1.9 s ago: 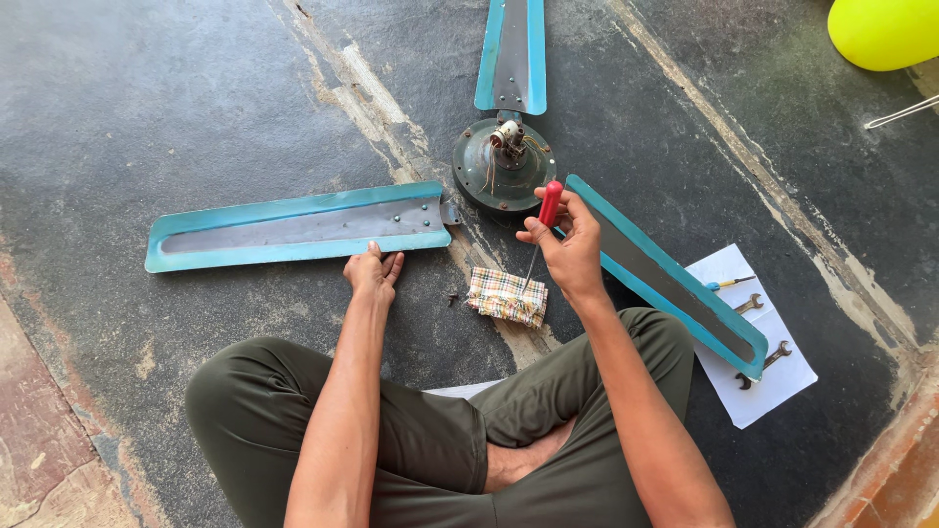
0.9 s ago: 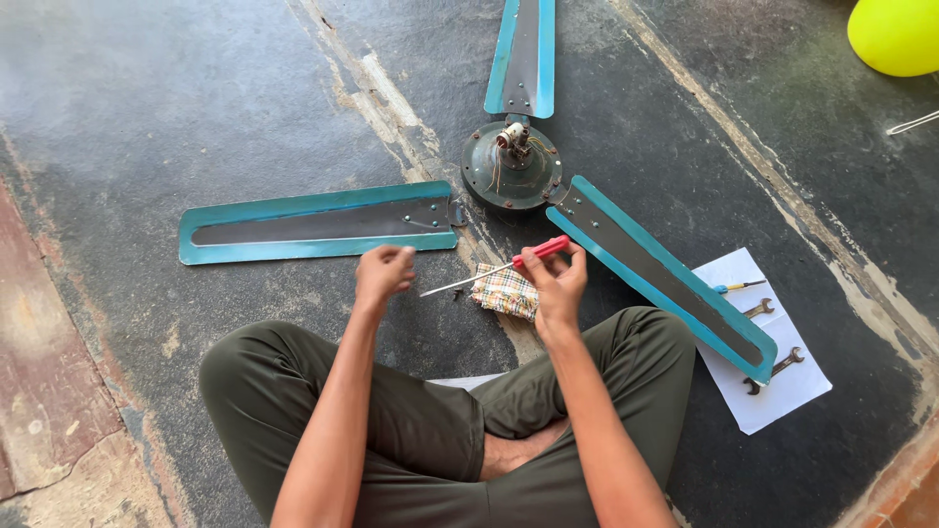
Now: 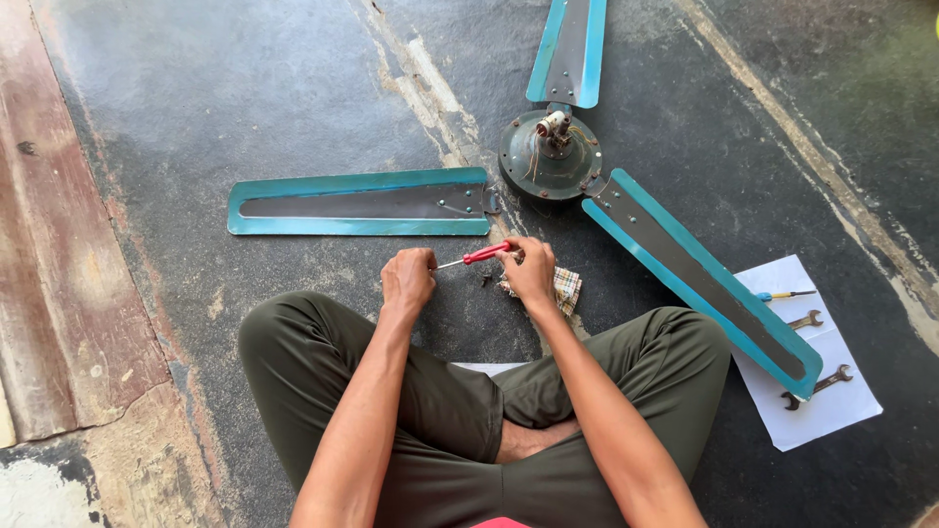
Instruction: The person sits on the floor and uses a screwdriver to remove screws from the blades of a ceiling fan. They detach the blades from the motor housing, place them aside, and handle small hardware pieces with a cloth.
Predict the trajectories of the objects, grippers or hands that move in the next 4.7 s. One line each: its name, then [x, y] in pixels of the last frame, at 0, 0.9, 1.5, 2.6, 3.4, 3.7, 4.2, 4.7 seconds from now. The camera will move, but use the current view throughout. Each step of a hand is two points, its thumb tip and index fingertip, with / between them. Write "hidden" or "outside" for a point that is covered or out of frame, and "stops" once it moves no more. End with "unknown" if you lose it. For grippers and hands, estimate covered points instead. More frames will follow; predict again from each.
plaid cloth: [559, 287] [559, 287] [559, 287] [559, 287] [540, 280] [539, 277] [534, 290] [540, 287]
left hand: [426, 272]/[431, 268] [427, 271]/[432, 264] [550, 191]/[519, 170] [570, 188]/[529, 179] [482, 267]/[470, 254] [490, 294]/[482, 280] [536, 287]/[531, 271] [503, 251]/[525, 274]
right hand: [502, 255]/[508, 245] [653, 243]/[634, 243] [661, 241]/[660, 233] [696, 182]/[677, 181] [549, 285]/[557, 265] [552, 294]/[546, 279] [551, 281]/[546, 290] [578, 268]/[573, 269]

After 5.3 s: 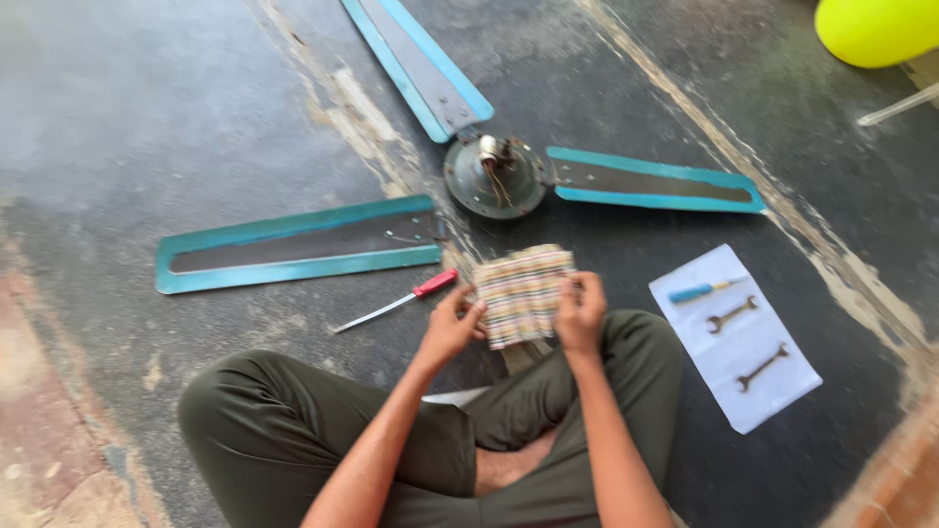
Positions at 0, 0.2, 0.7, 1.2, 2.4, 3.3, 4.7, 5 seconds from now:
plaid cloth: [524, 295] [564, 289] [528, 295] [512, 290] [509, 299] stops
left hand: [482, 305]/[480, 291] [451, 312]/[446, 297] [453, 305]/[445, 299] [484, 297]/[481, 297] [495, 308]/[496, 296] [487, 306]/[482, 305] [489, 306]/[491, 302] [486, 305]/[483, 297]
right hand: [565, 281]/[569, 280] [613, 275]/[614, 274] [548, 280]/[548, 279] [519, 288]/[513, 285] [507, 302]/[503, 297] [503, 309]/[505, 304] [507, 297]/[508, 296] [501, 300]/[499, 296]

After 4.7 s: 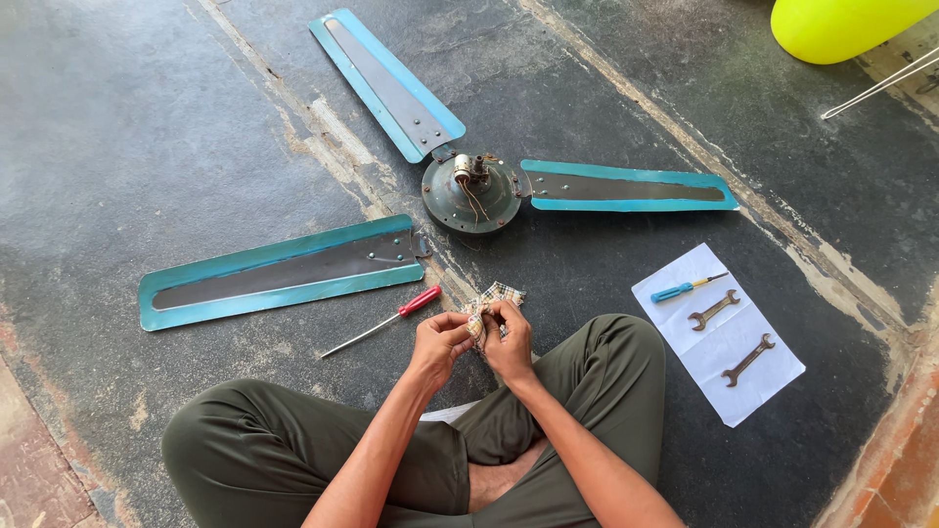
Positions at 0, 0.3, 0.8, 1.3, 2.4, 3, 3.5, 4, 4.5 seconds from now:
plaid cloth: [487, 311] [489, 316] [502, 313] [492, 323] [490, 329] [491, 330] [489, 330] [498, 326] [485, 332]
left hand: [470, 325]/[471, 321] [466, 325]/[463, 317] [459, 312]/[460, 303] [472, 321]/[476, 312] [472, 324]/[472, 322] [475, 325]/[475, 319] [475, 322]/[476, 314] stops
right hand: [485, 315]/[486, 314] [481, 319]/[479, 315] [518, 302]/[512, 296] [488, 318]/[484, 313] [488, 326]/[488, 320] [492, 318]/[488, 314] [491, 316]/[489, 309] [514, 306]/[503, 300] [489, 317]/[478, 312]

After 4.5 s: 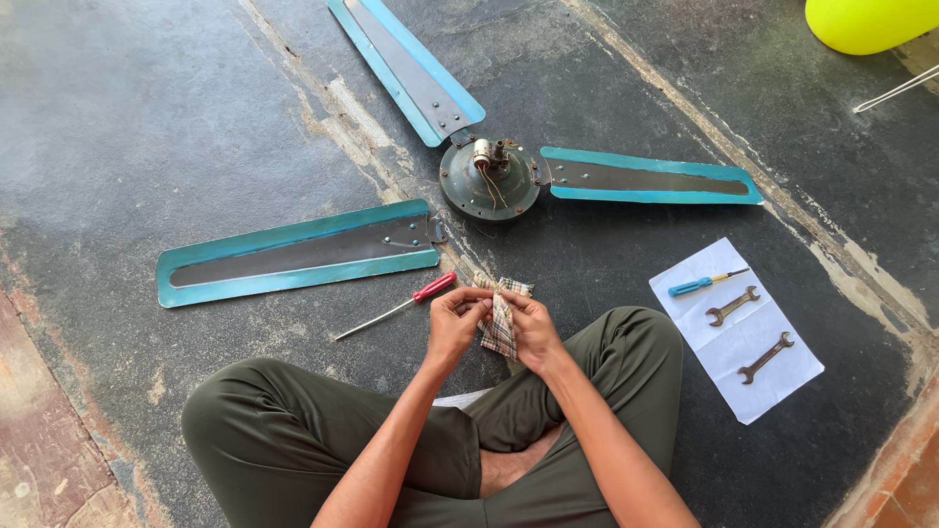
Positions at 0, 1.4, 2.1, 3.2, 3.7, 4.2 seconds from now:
small dark screw: hidden [497, 297] [565, 295] [722, 345] [724, 330] [724, 330]
left hand: [490, 302]/[492, 294] [490, 300]/[491, 299] [555, 301]/[560, 289] [678, 286]/[679, 278] [683, 319]/[680, 302] [688, 360]/[707, 341]
right hand: [506, 300]/[494, 294] [505, 307]/[502, 292] [565, 305]/[569, 291] [711, 349]/[724, 340] [731, 361]/[747, 352] [726, 336]/[734, 328]

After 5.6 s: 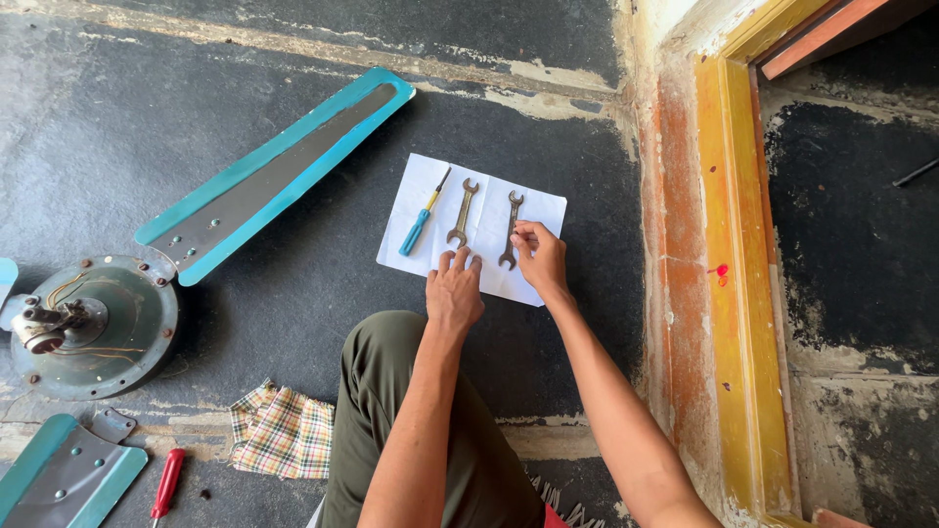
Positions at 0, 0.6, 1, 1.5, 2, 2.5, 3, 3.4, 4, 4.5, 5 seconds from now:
plaid cloth: [280, 431] [280, 431] [280, 431] [280, 431] [280, 431] [280, 431] [280, 431] [280, 431] [280, 431] [280, 417] [244, 443]
dark open-ended wrench: [511, 230] [490, 222] stops
small dark screw: [484, 239] [484, 239] [484, 239] [537, 236] [537, 239] [523, 228] [519, 235] stops
small dark screw: [204, 493] [204, 493] [204, 493] [204, 493] [204, 493] [204, 493] [204, 493] [204, 493] hidden hidden [213, 435]
left hand: [469, 289]/[476, 258] [471, 293]/[481, 258] [479, 304]/[478, 280] [480, 303]/[477, 282] [480, 303]/[478, 281] [479, 301]/[475, 280] [478, 301]/[474, 280] [489, 294]/[482, 267] [219, 457]/[215, 437] [217, 448]/[207, 435] [203, 442]/[196, 435]
right hand: [514, 236]/[517, 229] [529, 255]/[532, 247] [530, 260]/[534, 243] [531, 240]/[530, 227] [534, 248]/[543, 220] [523, 233]/[527, 209] [518, 234]/[525, 206] [516, 237]/[526, 209] [284, 361]/[279, 342] [302, 376]/[305, 356] [260, 366]/[259, 362]

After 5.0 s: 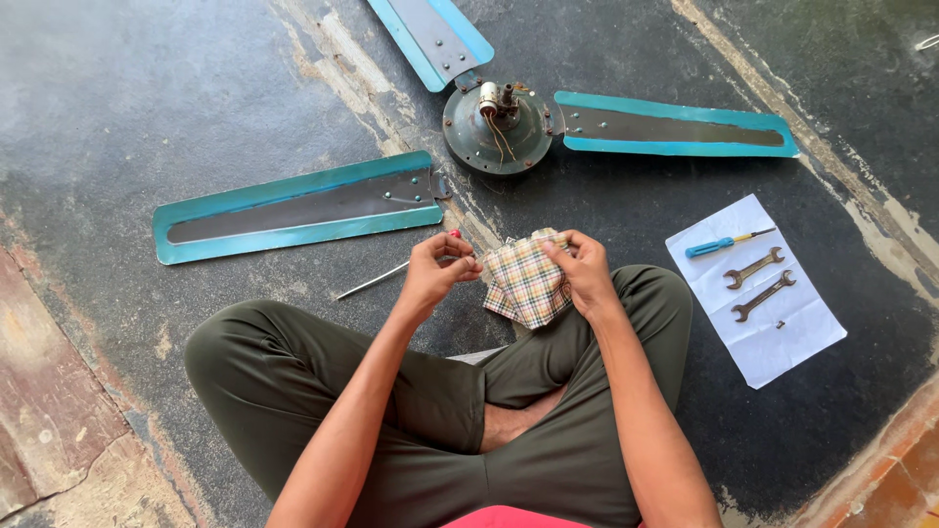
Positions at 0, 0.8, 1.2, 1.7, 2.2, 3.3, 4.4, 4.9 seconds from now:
plaid cloth: [525, 279] [497, 293] [490, 295] [523, 298] [506, 300] [523, 269] [510, 295] [514, 298]
small dark screw: [477, 261] hidden hidden [503, 259] [505, 266] hidden hidden hidden
left hand: [471, 259]/[469, 252] [492, 255]/[487, 254] [491, 256]/[485, 256] [495, 257]/[491, 253] [500, 262]/[495, 259] [500, 260]/[494, 261] [508, 265]/[505, 262] [499, 277]/[499, 274]
right hand: [546, 245]/[544, 242] [513, 267]/[511, 255] [510, 278]/[506, 266] [558, 249]/[543, 263] [518, 268]/[516, 257] [518, 275]/[517, 267] [518, 271]/[520, 257] [521, 274]/[520, 265]

